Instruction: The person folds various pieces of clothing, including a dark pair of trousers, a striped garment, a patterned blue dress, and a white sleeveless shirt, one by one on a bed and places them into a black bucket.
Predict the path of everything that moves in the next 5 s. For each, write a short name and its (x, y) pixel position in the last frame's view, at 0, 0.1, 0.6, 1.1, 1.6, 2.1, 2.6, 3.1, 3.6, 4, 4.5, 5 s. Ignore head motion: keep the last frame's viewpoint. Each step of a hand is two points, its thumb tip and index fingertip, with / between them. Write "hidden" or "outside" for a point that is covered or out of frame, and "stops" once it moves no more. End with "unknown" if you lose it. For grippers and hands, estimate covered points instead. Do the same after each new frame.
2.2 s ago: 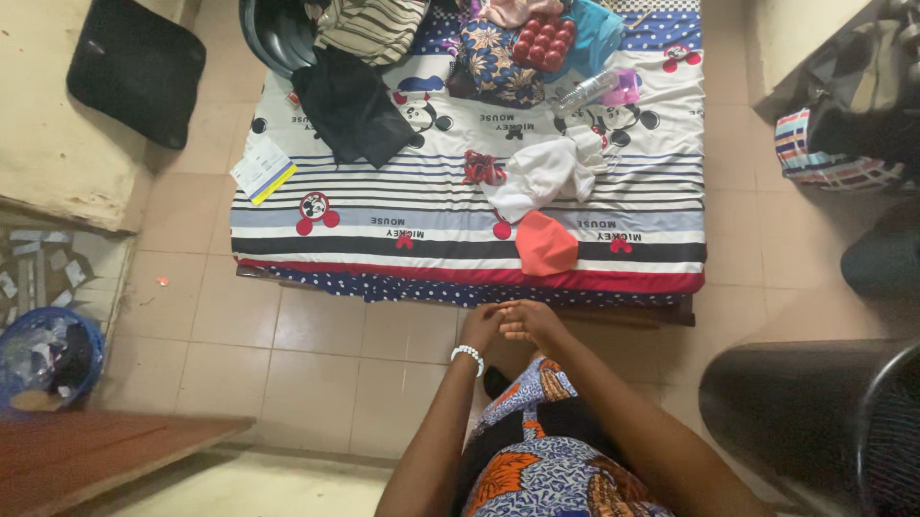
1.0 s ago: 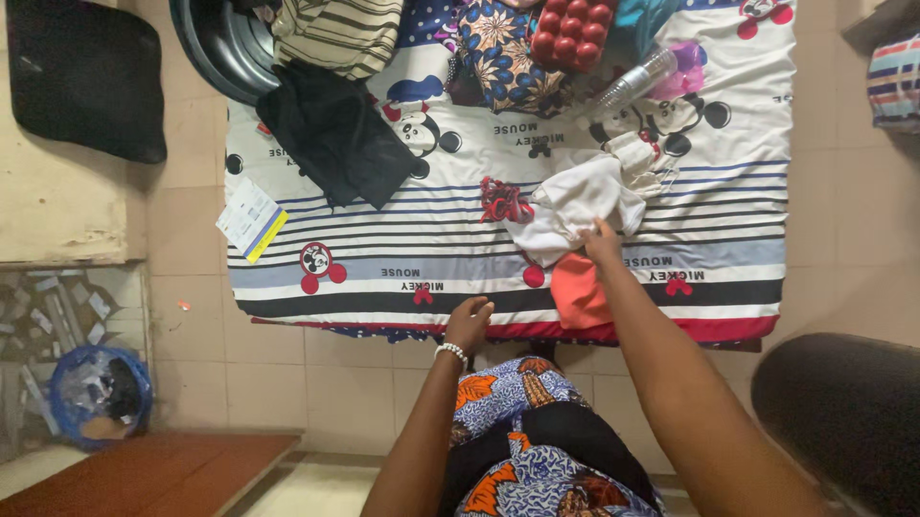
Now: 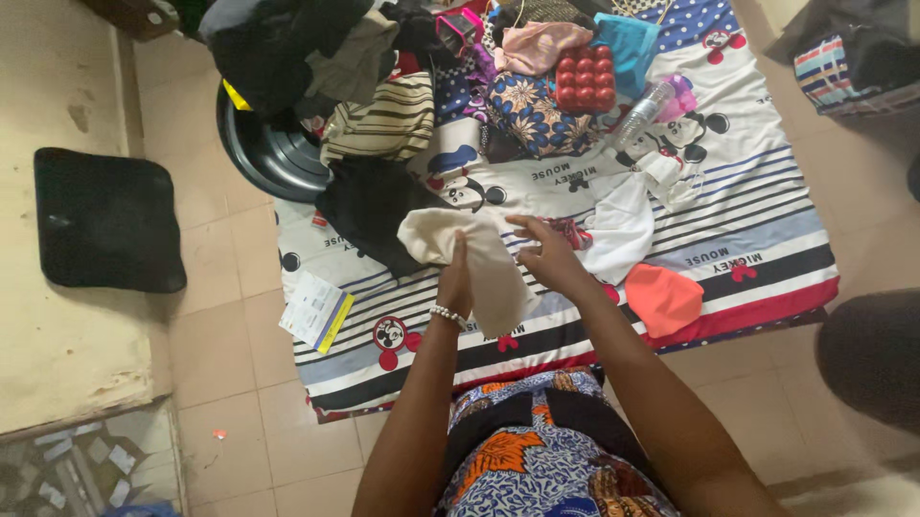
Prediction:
white sleeveless shirt: (474, 256) (470, 269) (453, 260) (494, 297) (467, 280) (462, 262) (462, 262) (450, 227) (459, 226) (457, 226) (476, 248) (482, 257)
left hand: (457, 234)/(476, 234) (441, 238)/(472, 241) (452, 260)/(469, 260) (431, 288)/(436, 290) (423, 292)/(409, 292) (463, 309)/(455, 307) (447, 295)/(449, 299) (383, 179)/(379, 174) (441, 315)/(432, 318) (446, 323)/(438, 328) (440, 351)/(431, 343) (452, 315)/(444, 311)
right hand: (519, 251)/(511, 210) (507, 271)/(495, 234) (479, 281)/(485, 271) (539, 265)/(536, 267) (522, 260)/(524, 252) (491, 312)/(492, 305) (504, 289)/(504, 289) (490, 161)/(490, 153) (516, 283)/(523, 268) (520, 261)/(520, 266) (548, 296)/(551, 303) (553, 310)/(566, 313)

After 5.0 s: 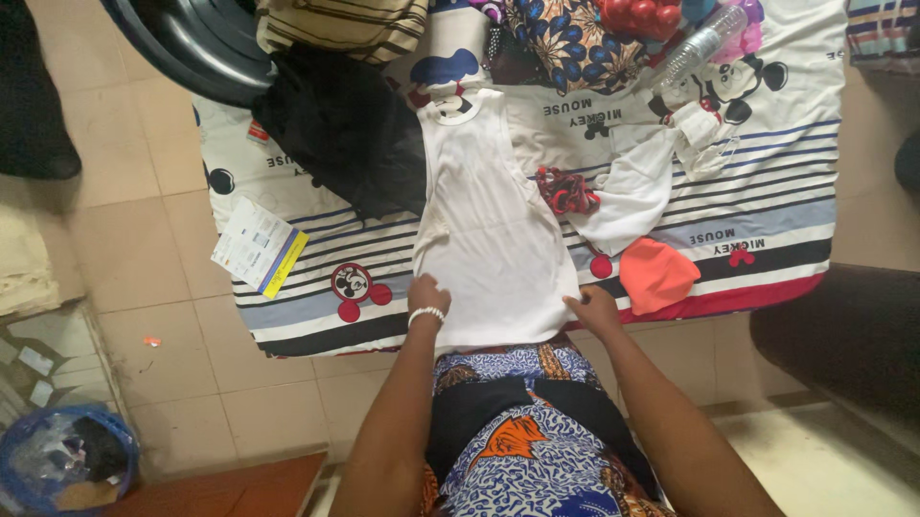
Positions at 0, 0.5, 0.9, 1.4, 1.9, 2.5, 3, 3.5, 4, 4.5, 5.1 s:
white sleeveless shirt: (489, 230) (484, 194) (475, 186) (466, 198) (430, 225) (437, 228) (439, 201) (473, 70) (477, 209) (486, 257) (485, 218)
left hand: (444, 291)/(435, 284) (546, 188)/(534, 191) (546, 181)/(518, 187) (470, 180)/(461, 180) (400, 229)/(387, 232) (422, 240)/(420, 242) (426, 205)/(431, 200) (432, 103)/(434, 98) (467, 275)/(458, 272) (470, 312)/(461, 314) (444, 201)/(439, 203)
right hand: (563, 300)/(576, 302) (558, 288)/(573, 286) (514, 295)/(521, 283) (472, 313)/(479, 300) (448, 322)/(447, 302) (459, 246)/(463, 239) (473, 199)/(470, 204) (539, 93)/(532, 91) (520, 256)/(524, 261) (528, 296)/(530, 297) (527, 185)/(528, 179)

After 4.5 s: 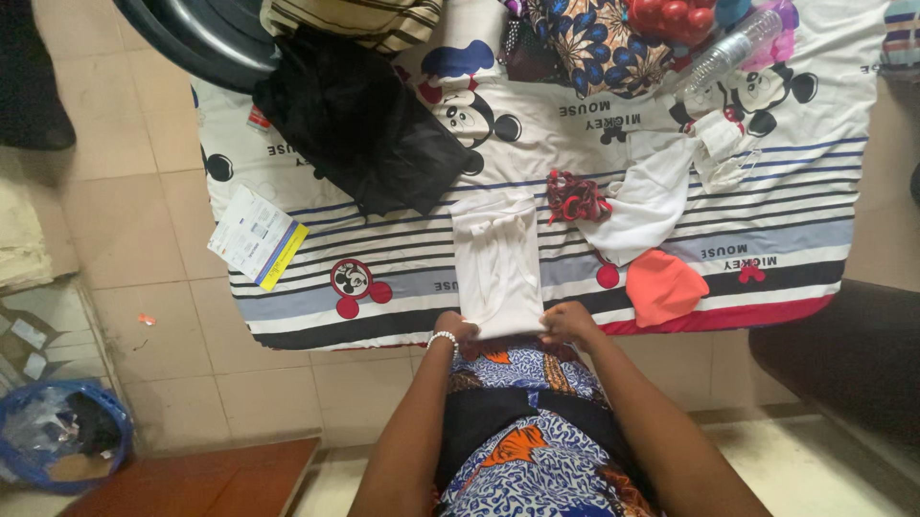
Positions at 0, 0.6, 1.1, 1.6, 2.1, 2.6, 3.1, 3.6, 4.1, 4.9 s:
white sleeveless shirt: (499, 273) (501, 234) (516, 220) (513, 233) stops
left hand: (479, 328)/(469, 330) (459, 215)/(454, 216) (514, 221)/(498, 177) (500, 234)/(480, 219) (507, 243)/(502, 240) (484, 263)/(471, 260) (489, 277)/(483, 277) (446, 297)/(452, 285) (358, 470)/(396, 389) (490, 251)/(492, 249)
right hand: (540, 317)/(542, 317) (547, 204)/(549, 197) (511, 269)/(509, 275) (520, 251)/(525, 250) (542, 240)/(537, 235) (552, 262)/(551, 259) (549, 264)/(543, 261) (637, 308)/(604, 290) (847, 504)/(775, 438) (560, 263)/(552, 259)

